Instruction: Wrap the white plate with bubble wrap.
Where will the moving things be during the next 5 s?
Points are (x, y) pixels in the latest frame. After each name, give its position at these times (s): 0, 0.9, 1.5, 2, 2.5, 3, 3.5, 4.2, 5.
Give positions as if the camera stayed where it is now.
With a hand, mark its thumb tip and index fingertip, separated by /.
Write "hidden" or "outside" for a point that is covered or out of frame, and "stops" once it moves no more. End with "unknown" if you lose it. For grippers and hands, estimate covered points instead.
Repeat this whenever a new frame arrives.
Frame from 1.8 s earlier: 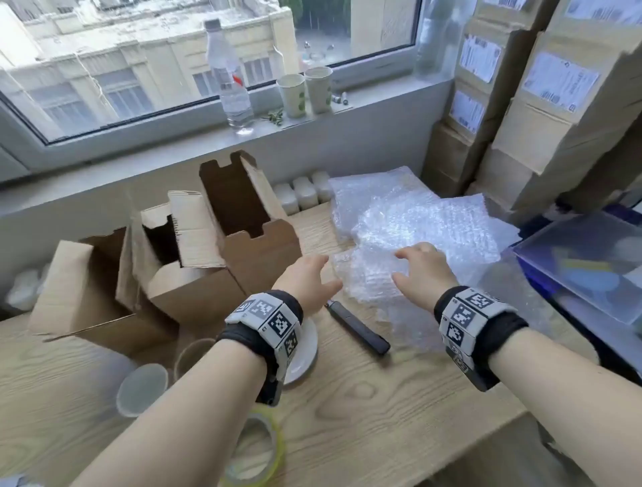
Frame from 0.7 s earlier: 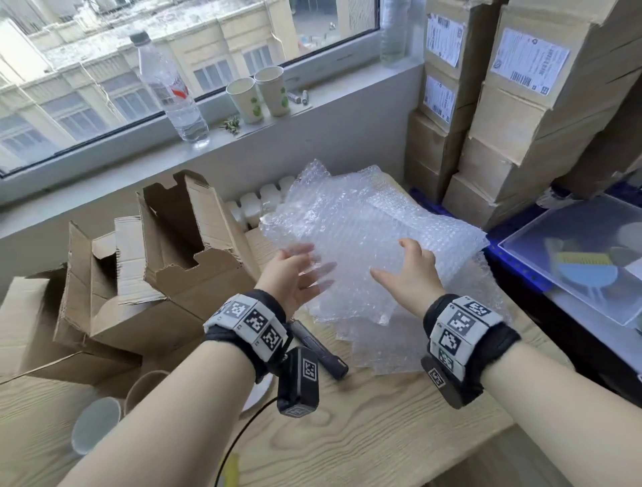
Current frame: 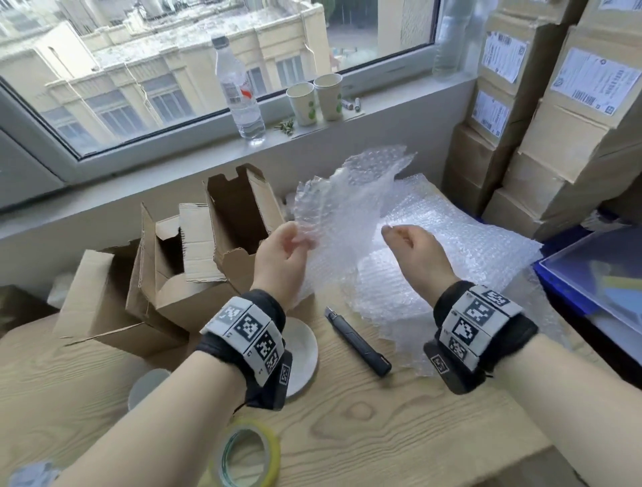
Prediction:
small bubble wrap pouch: (339, 216) (249, 352) (251, 350) (255, 348) (247, 343) (263, 356) (272, 372) (313, 376) (319, 414)
white plate: (296, 353) (296, 353) (296, 353) (283, 369) (292, 332) (282, 334) (301, 378) (315, 362) (311, 389)
left hand: (303, 239)/(311, 241) (228, 358)/(233, 347) (225, 369)/(227, 373) (229, 366)/(233, 366) (220, 355)/(214, 368) (257, 354)/(255, 362) (255, 348)/(270, 376) (272, 358)/(271, 361) (296, 467)/(296, 440)
right hand: (383, 226)/(393, 229) (258, 365)/(272, 356) (306, 356)/(310, 359) (296, 356)/(299, 356) (314, 332)/(316, 347) (310, 341)/(323, 369) (320, 373)/(331, 399) (322, 377)/(327, 362) (340, 407)/(313, 415)

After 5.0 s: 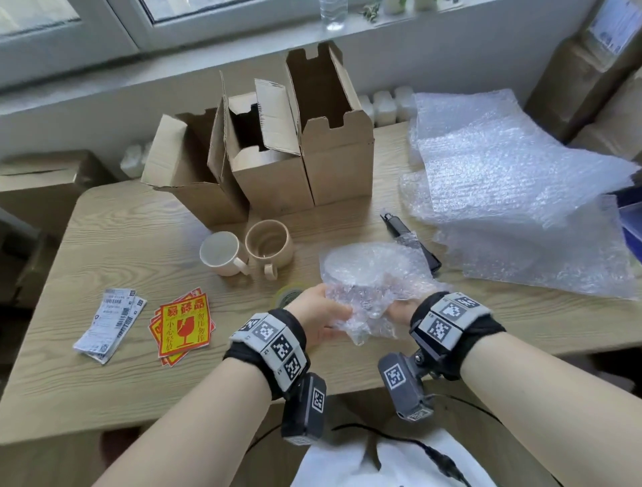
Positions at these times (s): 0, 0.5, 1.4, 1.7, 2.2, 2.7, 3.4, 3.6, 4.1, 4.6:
small bubble wrap pouch: (373, 283) (367, 292) (383, 303) (391, 305) (392, 305) (389, 289) (384, 287) (381, 283) stops
white plate: (363, 269) (356, 269) (366, 280) (366, 280) (366, 280) (371, 289) stops
left hand: (352, 314)/(355, 294) (331, 325)/(337, 310) (337, 348)/(341, 329) (341, 336)/(352, 312) (355, 358)/(366, 344) (342, 309)/(338, 317) (388, 337)/(386, 302) (388, 337)/(384, 301) (373, 339)/(375, 305) (359, 325)/(356, 296)
right hand: (389, 286)/(361, 291) (432, 311)/(422, 308) (421, 299)/(435, 290) (441, 295)/(427, 290) (466, 319)/(423, 299) (431, 293)/(441, 312) (418, 294)/(424, 269) (389, 323)/(378, 289) (393, 332)/(380, 291) (376, 315)/(379, 290)

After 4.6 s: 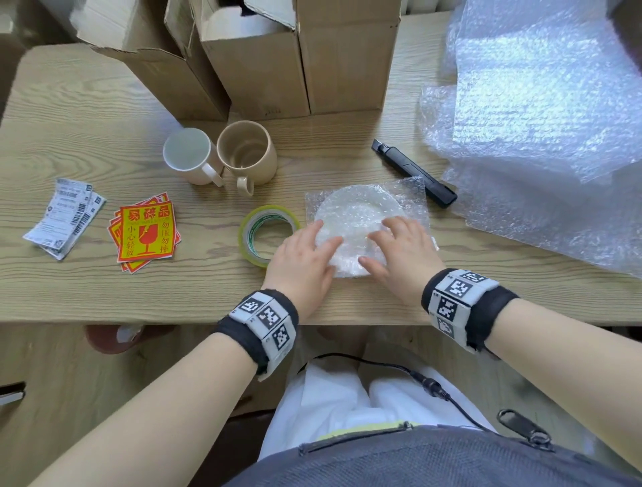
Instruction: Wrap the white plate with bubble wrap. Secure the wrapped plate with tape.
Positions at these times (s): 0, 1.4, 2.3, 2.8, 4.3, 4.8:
small bubble wrap pouch: (365, 223) (352, 227) stops
yellowish tape roll: (270, 236) (299, 210) (295, 241) (296, 268) (356, 273) (356, 275)
left hand: (337, 263)/(340, 230) (293, 230)/(288, 227) (300, 216)/(285, 235) (320, 237)/(317, 218) (374, 221)/(364, 247) (372, 225)/(360, 247)
right hand: (358, 255)/(367, 228) (333, 189)/(336, 190) (328, 194)/(334, 201) (349, 189)/(352, 195) (365, 209)/(365, 208) (356, 194)/(359, 199)

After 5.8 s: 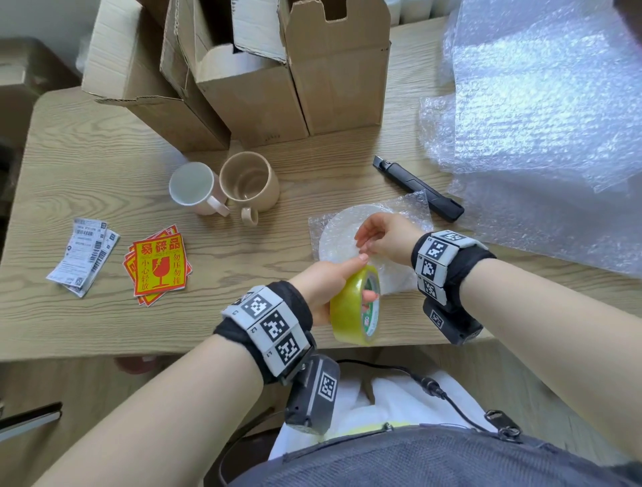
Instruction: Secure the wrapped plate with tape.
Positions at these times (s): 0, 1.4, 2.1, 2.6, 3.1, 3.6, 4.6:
yellowish tape roll: (355, 304) (364, 325) (320, 305) (326, 314) (331, 319) (306, 301) (255, 275)
black utility knife: (418, 188) (410, 186) (389, 231) (397, 309) (394, 319) (392, 297) (260, 255)
left hand: (369, 257)/(369, 281) (375, 282)/(372, 296) (338, 256)/(322, 262) (338, 270)/(329, 278) (343, 277)/(338, 280) (319, 272)/(317, 260) (266, 262)/(259, 237)
right hand: (371, 246)/(360, 241) (441, 203)/(427, 184) (390, 220)/(387, 208) (398, 262)/(381, 260) (385, 264)/(367, 261) (403, 249)/(387, 253) (251, 236)/(251, 227)

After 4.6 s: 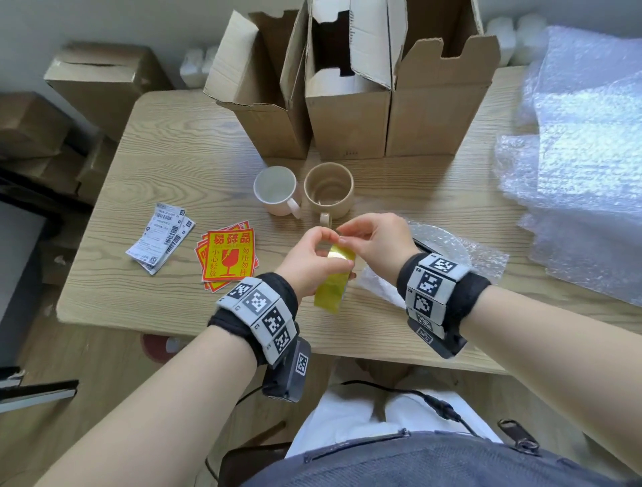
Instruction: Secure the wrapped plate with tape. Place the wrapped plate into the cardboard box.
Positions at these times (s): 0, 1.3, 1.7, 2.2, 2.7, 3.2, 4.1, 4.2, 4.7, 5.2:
small bubble wrap pouch: (446, 253) (446, 253) (421, 273) (431, 277) (431, 275) (449, 148) outside outside (489, 23) (442, 101)
white plate: (436, 249) (436, 249) (419, 272) (422, 272) (423, 266) (451, 149) outside outside (488, 23) (442, 108)
yellowish tape roll: (335, 276) (294, 245) (307, 258) stops
black utility knife: (421, 245) (424, 251) (422, 249) (457, 213) (478, 238) stops
open cardboard box with notched flaps: (439, 78) (439, 78) (439, 78) (439, 78) (439, 78) (439, 78) (464, 122) (466, 127) (462, 122) (451, 100)
left hand: (351, 264)/(345, 241) (330, 265)/(316, 247) (380, 260)/(374, 240) (406, 257)/(381, 233) (412, 247)/(399, 233) (401, 69)/(398, 66) (465, 104)/(461, 111) (473, 123)/(466, 127) (450, 145)/(468, 144) (450, 155)/(463, 151)
right hand: (336, 239)/(336, 231) (424, 261)/(424, 240) (426, 256)/(430, 248) (472, 206)/(468, 203) (430, 247)/(433, 215) (483, 132)/(499, 138) outside outside outside (469, 47)/(465, 45)

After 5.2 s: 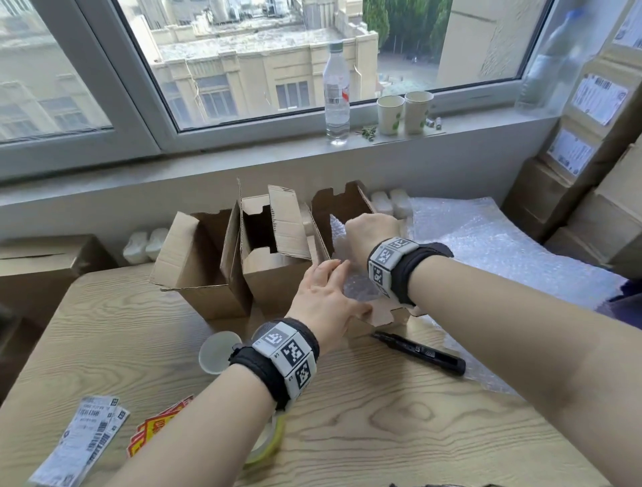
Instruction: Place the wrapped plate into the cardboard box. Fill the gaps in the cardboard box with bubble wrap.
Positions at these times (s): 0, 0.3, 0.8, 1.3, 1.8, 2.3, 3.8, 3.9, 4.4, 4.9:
small bubble wrap pouch: (351, 261) (359, 276) (369, 276) stops
white plate: (353, 266) (359, 279) (371, 278) stops
open cardboard box with notched flaps: (356, 266) (367, 260) (368, 263) (368, 262) (365, 261) (374, 266) (379, 259) stops
bubble wrap sheet: (492, 256) (492, 256) (492, 256) (492, 256) (492, 256) (492, 256) (592, 278) (589, 280) (606, 313) (584, 310)
left hand: (365, 312)/(375, 305) (359, 308)/(366, 293) (361, 315)/(376, 307) (361, 316)/(379, 304) (356, 316)/(355, 295) (356, 322)/(346, 288) (491, 310)/(472, 286) (492, 312)/(466, 285) (474, 295)/(431, 285) (458, 318)/(415, 306)
right hand: (356, 236)/(354, 232) (372, 261)/(364, 252) (387, 282)/(389, 281) (380, 289)/(385, 282) (374, 281)/(369, 289) (386, 305)/(405, 272) (530, 296)/(539, 270) (534, 293)/(534, 271) (557, 311)/(554, 309) (534, 298)/(539, 294)

